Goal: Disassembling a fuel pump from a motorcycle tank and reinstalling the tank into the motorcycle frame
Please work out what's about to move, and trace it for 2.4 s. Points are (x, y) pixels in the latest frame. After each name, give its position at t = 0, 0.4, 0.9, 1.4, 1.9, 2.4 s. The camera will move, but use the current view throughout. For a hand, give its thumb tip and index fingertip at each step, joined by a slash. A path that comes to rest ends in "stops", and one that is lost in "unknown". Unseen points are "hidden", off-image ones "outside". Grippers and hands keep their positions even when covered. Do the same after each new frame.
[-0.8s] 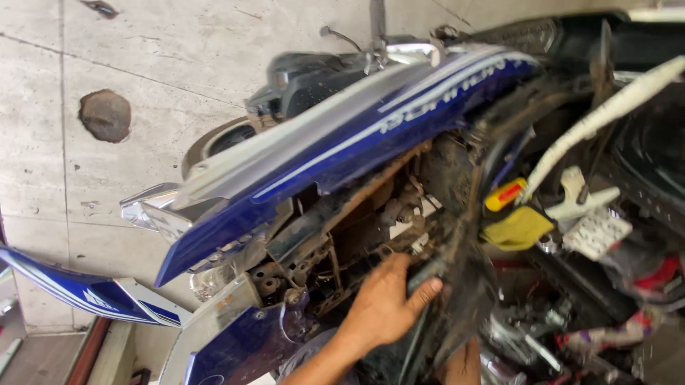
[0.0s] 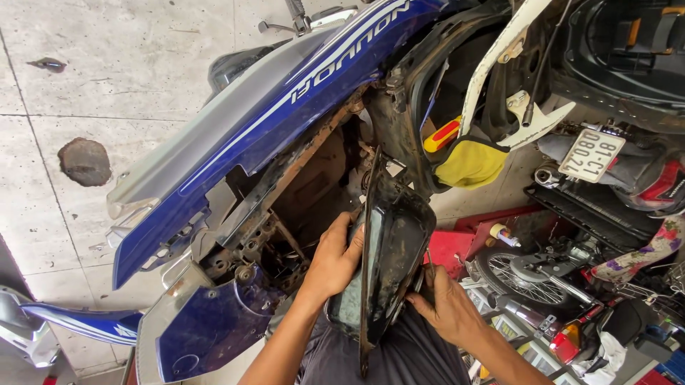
black metal fuel tank: (382, 262) (382, 264) (379, 250) (376, 254) (377, 250) (390, 274)
thin metal hand tool: (430, 267) (429, 269) (411, 277) (403, 290) (417, 260) (488, 218)
left hand: (366, 229)/(359, 225) (364, 228)/(357, 227) (347, 215)/(353, 217) (349, 212)/(341, 203) (346, 214)/(346, 208) (377, 234)/(363, 230)
right hand: (412, 298)/(430, 286) (408, 295)/(424, 280) (396, 290)/(416, 272) (390, 306)/(416, 280) (390, 288)/(415, 280) (463, 225)/(453, 235)

